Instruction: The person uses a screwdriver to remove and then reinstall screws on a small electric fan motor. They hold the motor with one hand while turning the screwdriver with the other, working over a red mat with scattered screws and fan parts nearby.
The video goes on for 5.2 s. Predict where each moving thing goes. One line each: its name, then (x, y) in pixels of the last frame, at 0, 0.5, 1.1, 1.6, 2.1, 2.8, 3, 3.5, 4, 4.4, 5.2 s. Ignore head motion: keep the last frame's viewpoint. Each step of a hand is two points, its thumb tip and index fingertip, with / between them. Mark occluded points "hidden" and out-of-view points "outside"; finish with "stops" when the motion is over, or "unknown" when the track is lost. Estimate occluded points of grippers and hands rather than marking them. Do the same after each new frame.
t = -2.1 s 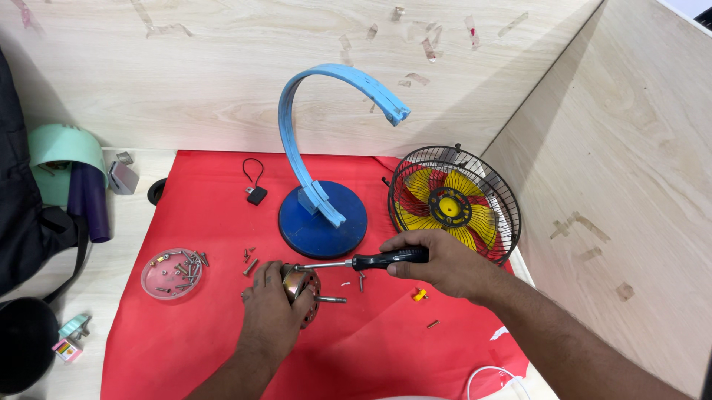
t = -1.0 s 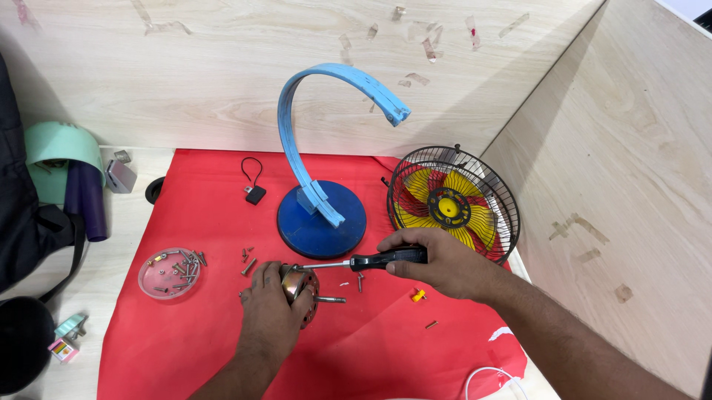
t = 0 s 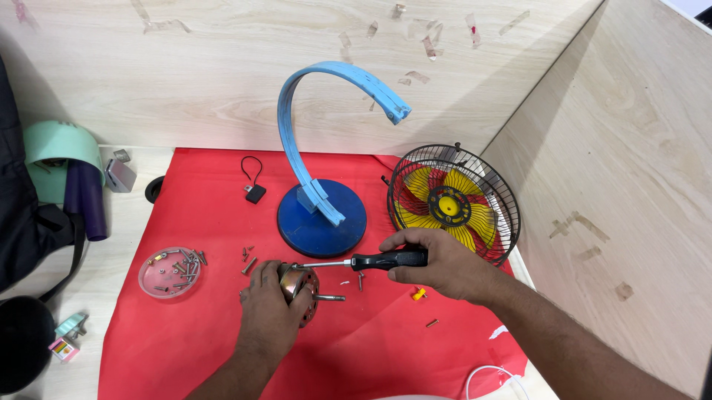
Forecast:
black-handled screwdriver: (364, 262) (365, 262) (366, 263) (368, 264) (366, 266) (366, 265) (365, 269) (365, 272) (367, 271) (379, 259) (369, 286)
right hand: (392, 277)/(384, 253) (390, 264)/(390, 255) (395, 271)/(389, 256) (403, 281)/(396, 258) (397, 280)/(393, 255) (390, 275)/(392, 269) (393, 257)/(387, 271) (389, 258)/(392, 277) (402, 287)/(394, 269) (413, 268)/(404, 263) (398, 307)/(393, 284)

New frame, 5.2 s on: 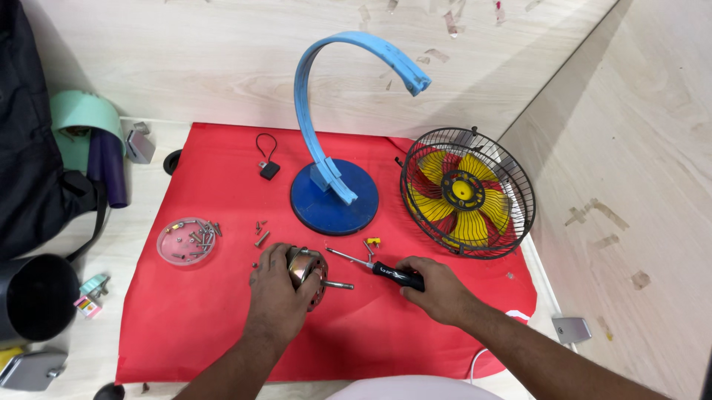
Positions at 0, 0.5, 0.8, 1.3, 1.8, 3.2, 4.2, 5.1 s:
metal fan motor: (306, 276) (301, 280) (323, 283) (320, 294) (327, 290) (342, 292) stops
thin motor screw: hidden hidden hidden hidden (366, 251) (347, 264) (358, 253) (362, 251)
metal spacer nut: hidden hidden hidden hidden hidden (336, 260) (349, 253) hidden
left hand: (316, 277)/(288, 247) (313, 275)/(283, 250) (342, 280)/(312, 252) (340, 299)/(314, 264) (344, 305)/(310, 276) (325, 256)/(325, 259) (350, 251)/(351, 248) (355, 251)/(356, 248)
right hand: (404, 292)/(400, 269) (388, 277)/(387, 258) (338, 260)/(337, 251) (337, 274)/(340, 273) (356, 273)/(357, 277) (353, 262)/(356, 264) (370, 259)/(366, 255) (371, 245)/(372, 259)

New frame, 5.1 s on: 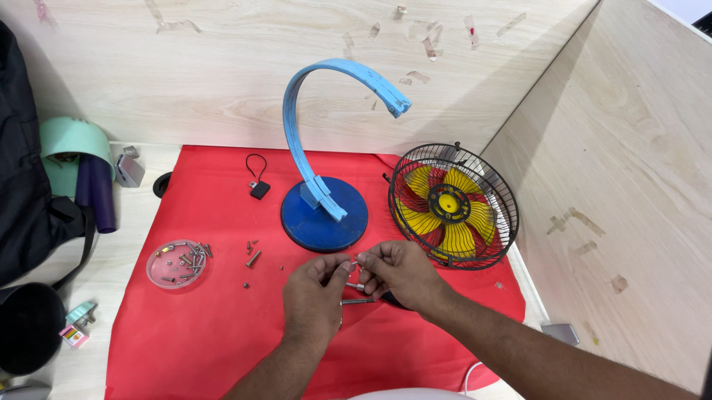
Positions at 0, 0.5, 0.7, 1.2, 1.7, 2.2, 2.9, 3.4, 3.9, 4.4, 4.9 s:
thin motor screw: (354, 262) (352, 261) (353, 263) (351, 259) (353, 261) (353, 264) (353, 268) (350, 262) (393, 264) (347, 248) hidden
metal spacer nut: hidden hidden hidden hidden hidden hidden (345, 262) (338, 266) (330, 269) (326, 252) (207, 250)
left hand: (347, 262)/(348, 259) (344, 262)/(345, 261) (346, 265)/(346, 263) (344, 258)/(342, 255) (344, 255)/(339, 250) (345, 254)/(343, 249) (342, 260)/(340, 261) (339, 256)/(343, 262) (324, 264)/(321, 257) (325, 266)/(323, 263) (206, 257)/(197, 259)
right hand: (362, 256)/(364, 270) (359, 253)/(362, 268) (357, 255)/(362, 275) (358, 258)/(363, 277) (356, 255)/(359, 275) (357, 261)/(352, 287) (357, 278)/(365, 279) (354, 269)/(360, 267) (396, 265)/(398, 262) (353, 251)/(348, 250) (373, 273)/(369, 276)

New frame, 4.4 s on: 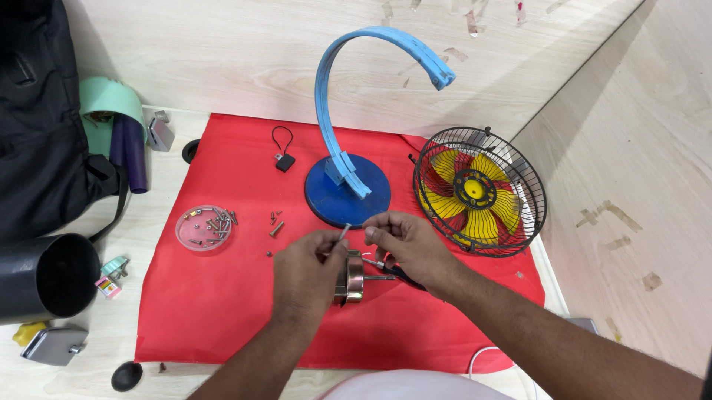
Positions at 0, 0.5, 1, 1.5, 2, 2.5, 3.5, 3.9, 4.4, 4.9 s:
metal fan motor: (346, 278) (346, 278) (344, 271) (346, 280) (348, 289) (347, 290) (353, 265) (348, 277) stops
metal spacer nut: (344, 232) (224, 225) hidden hidden hidden hidden hidden hidden hidden hidden
left hand: (343, 245)/(340, 243) (223, 232)/(214, 233) (348, 267)/(319, 248) (352, 292)/(331, 256) (358, 275)/(332, 264) (354, 274)/(329, 268) (365, 261)/(332, 246) (342, 251)/(313, 254) (355, 266)/(321, 270) (354, 268)/(321, 273)
right hand: (371, 232)/(366, 232) (388, 256)/(384, 259) (367, 275)/(360, 262) (365, 288)/(360, 283) (371, 305)/(364, 300) (365, 308)/(365, 310) (370, 287)/(371, 278) (367, 287)/(365, 279) (369, 299)/(373, 293) (414, 294)/(410, 270)

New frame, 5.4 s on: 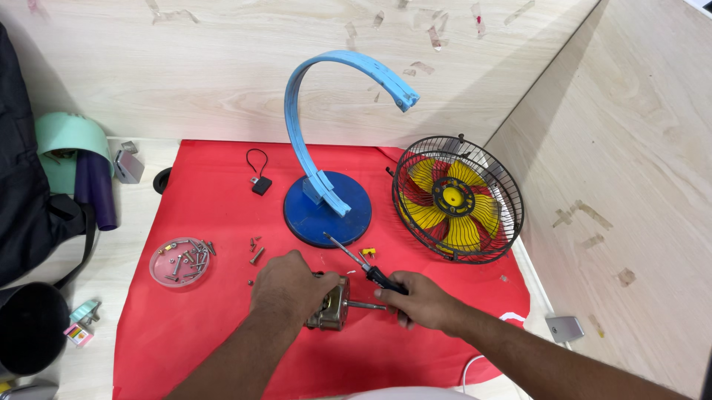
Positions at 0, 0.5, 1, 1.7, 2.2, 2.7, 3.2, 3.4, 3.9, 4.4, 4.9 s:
black-handled screwdriver: (370, 271) (356, 270) (355, 267) (370, 274) (376, 269) (374, 273) (382, 262) (386, 257) (376, 253) (373, 256) (370, 269)
metal fan motor: (328, 303) (330, 294) (328, 284) (323, 287) (313, 281) (308, 285) (308, 278) (307, 265) (313, 257) (312, 259) (315, 286)
left hand: (337, 280)/(304, 285) (341, 281)/(306, 273) (341, 298)/(306, 267) (342, 308)/(305, 261) (326, 296)/(294, 261) (320, 288)/(289, 263) (319, 281)/(290, 258) (319, 269)/(289, 246) (325, 264)/(296, 231) (327, 268)/(298, 235) (329, 293)/(300, 253)
right hand: (376, 293)/(387, 303) (358, 309)/(376, 302) (359, 303)/(371, 298) (388, 301)/(397, 299) (396, 287)/(409, 299) (403, 287)/(404, 283) (408, 269)/(406, 258) (418, 264)/(411, 252) (411, 259)/(408, 245) (409, 265)/(402, 250) (407, 272)/(394, 276)

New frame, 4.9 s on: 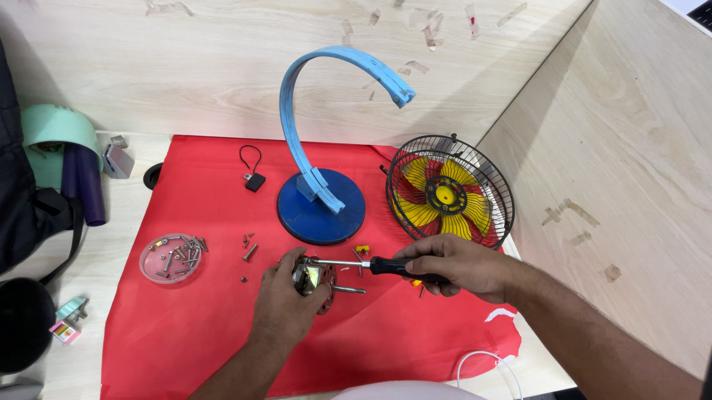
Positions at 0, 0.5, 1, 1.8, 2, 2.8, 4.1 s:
black-handled screwdriver: (377, 264) (377, 257) (380, 256) (380, 259) (380, 260) (378, 252) (377, 247)
left hand: (327, 289)/(298, 249) (331, 282)/(306, 251) stops
right hand: (407, 268)/(393, 272) (409, 255)/(399, 258) (417, 241)/(409, 255) (409, 246)/(419, 274) (406, 253)/(415, 275) (412, 232)/(410, 245) (415, 228)/(407, 224)

